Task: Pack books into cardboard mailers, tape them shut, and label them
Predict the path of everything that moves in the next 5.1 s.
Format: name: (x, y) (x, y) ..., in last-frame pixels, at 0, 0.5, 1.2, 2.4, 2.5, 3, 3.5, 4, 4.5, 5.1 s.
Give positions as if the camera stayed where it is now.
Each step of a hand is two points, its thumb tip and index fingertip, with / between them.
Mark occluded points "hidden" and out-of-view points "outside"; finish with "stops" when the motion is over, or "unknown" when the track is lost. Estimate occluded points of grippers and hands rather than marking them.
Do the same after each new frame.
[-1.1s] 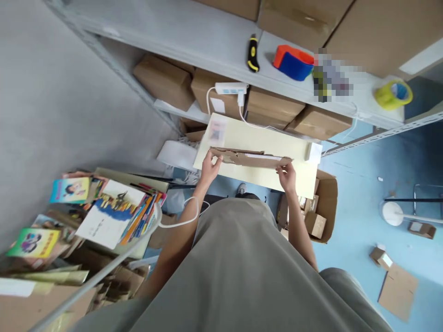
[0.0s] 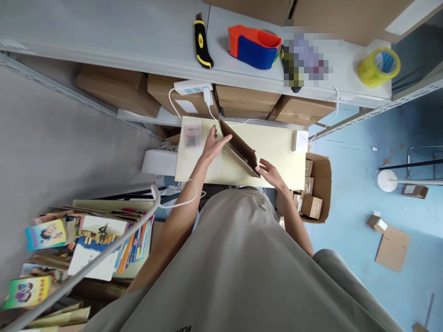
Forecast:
brown cardboard mailer box: (239, 149) (250, 156) (248, 157) (250, 157) (250, 158) (249, 158) (249, 158) (242, 155) stops
orange and blue tape dispenser: (255, 47) (255, 47) (255, 47) (255, 47) (255, 47) (255, 47) (255, 47) (254, 47) (254, 82) (247, 141)
left hand: (228, 137)/(218, 125) (225, 158)/(231, 148) unknown
right hand: (255, 166)/(256, 159) (270, 155)/(270, 160) (268, 154)/(270, 158) (265, 160)/(273, 145) (267, 160)/(273, 146) (266, 157)/(270, 153) (264, 157)/(264, 156) (259, 70)/(262, 48) (245, 94)/(250, 93) (243, 155)/(243, 151)

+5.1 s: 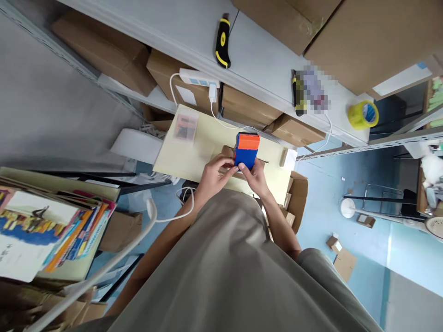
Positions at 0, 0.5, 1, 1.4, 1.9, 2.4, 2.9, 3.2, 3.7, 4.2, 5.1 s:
brown cardboard mailer box: (232, 157) (232, 157) (232, 157) (232, 157) (232, 157) (232, 157) (232, 157) (232, 157) (230, 161) (235, 164) (240, 167)
orange and blue tape dispenser: (246, 150) (245, 165) (248, 167) (249, 174) (259, 164) (246, 160) (244, 158) (242, 159) (241, 161) (243, 162) (239, 161)
left hand: (240, 167)/(235, 166) (236, 162)/(234, 147) (235, 155)/(234, 153) (233, 159)/(232, 162) (208, 147)/(205, 154) (214, 150)/(211, 158) (215, 147)/(214, 157) (217, 150)/(216, 159) (224, 153)/(220, 161) (226, 159)/(222, 159) (234, 169)/(240, 156)
right hand: (240, 163)/(239, 158) (246, 178)/(249, 170) (248, 177)/(253, 172) (244, 172)/(256, 177) (254, 162)/(275, 170) (237, 158)/(262, 168) (233, 155)/(259, 168) (233, 157)/(256, 168) (230, 158)/(253, 170) (231, 159)/(254, 169) (224, 156)/(246, 162)

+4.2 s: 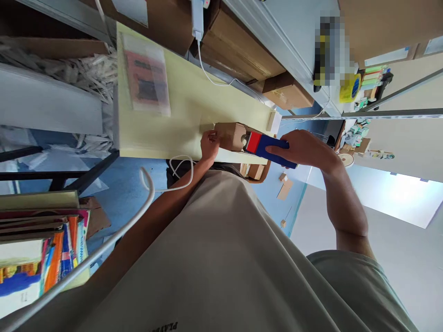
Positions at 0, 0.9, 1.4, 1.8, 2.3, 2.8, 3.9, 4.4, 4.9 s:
brown cardboard mailer box: (233, 137) (241, 142) (250, 142) stops
orange and blue tape dispenser: (269, 148) (264, 147) (278, 150) (275, 147) (271, 148) (273, 147) (282, 152) (282, 152) (264, 146)
left hand: (224, 132)/(217, 132) (237, 145)/(243, 131) (239, 147)/(245, 130) (236, 145)/(243, 127) (236, 144)/(243, 127) (239, 144)/(251, 122) (244, 154)/(248, 127) (244, 154)/(247, 125) (246, 155)/(245, 125)
right hand: (262, 150)/(280, 156) (256, 147)/(272, 148) (272, 150)/(284, 158) (271, 149)/(281, 152) (273, 150)/(277, 152) (273, 150)/(276, 152) (286, 153)/(286, 155) (283, 152)/(285, 155) (263, 148)/(264, 149)

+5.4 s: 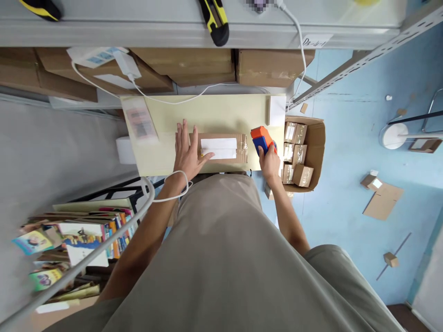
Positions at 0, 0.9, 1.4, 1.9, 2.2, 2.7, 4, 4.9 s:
brown cardboard mailer box: (220, 148) (220, 148) (222, 147) (215, 141) (207, 128) (204, 138) (197, 126) (197, 126)
orange and blue tape dispenser: (262, 140) outside outside stops
book in translucent white sleeve: (141, 120) (141, 120) (141, 120) (141, 120) (141, 120) (141, 120) (141, 120) (119, 111)
left hand: (215, 154)/(199, 125) (167, 107)/(150, 76) (210, 151)/(201, 141) (192, 146)/(194, 143) (187, 158)/(190, 150) (178, 133)/(180, 130) (149, 125)/(146, 125) (131, 124)/(131, 121)
right hand: (259, 146)/(267, 145) outside (237, 148)/(253, 141) (237, 153)/(241, 145) (233, 155)/(231, 147) (228, 133)/(228, 137) (216, 136)/(227, 133) (186, 150)/(198, 148)

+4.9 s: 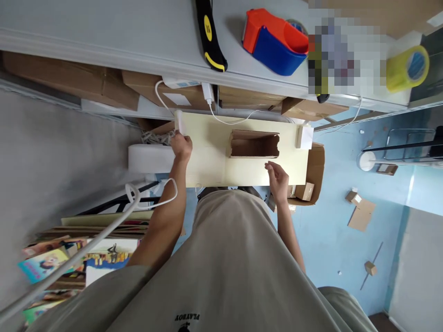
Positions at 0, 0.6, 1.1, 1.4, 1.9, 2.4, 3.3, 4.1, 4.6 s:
brown cardboard mailer box: (253, 144) (253, 144) (253, 144) (253, 145) (253, 144) (248, 148) (250, 157) stops
book in translucent white sleeve: (180, 125) (261, 145) (258, 131) (245, 143) (252, 161) stops
left hand: (187, 137)/(186, 134) (249, 152)/(247, 148) (243, 148)/(242, 141) (244, 160)/(249, 156) (244, 157)/(244, 153) (242, 161)/(240, 156) (245, 173)/(246, 173) (247, 173)/(245, 171) (237, 165)/(231, 154)
right hand: (269, 165)/(265, 163) (265, 151)/(261, 140) (268, 134)/(262, 130) (257, 144)/(250, 142) (273, 143)/(269, 142) (268, 159)/(266, 153) (267, 163)/(266, 157) (267, 162)/(268, 161) (267, 163)/(265, 157)

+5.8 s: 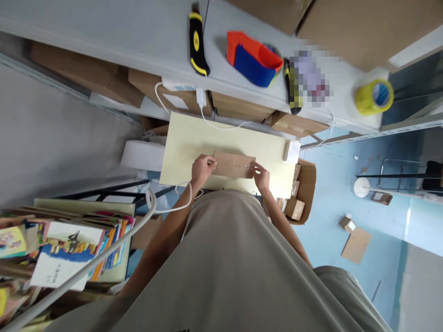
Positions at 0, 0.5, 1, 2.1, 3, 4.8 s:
brown cardboard mailer box: (233, 165) (238, 164) (238, 164) (238, 164) (238, 164) (247, 171)
orange and blue tape dispenser: (254, 59) (249, 60) (235, 133) (223, 177) (227, 167) (230, 164)
left hand: (216, 163)/(215, 164) (242, 93)/(238, 109) (225, 158)/(222, 156) (207, 164)/(208, 167) (208, 158)/(206, 162) (230, 170)/(229, 158)
right hand: (251, 167)/(249, 166) (247, 65)/(255, 51) (229, 144)/(232, 138) (215, 182)/(232, 181) (217, 169)/(235, 171) (213, 165)/(228, 156)

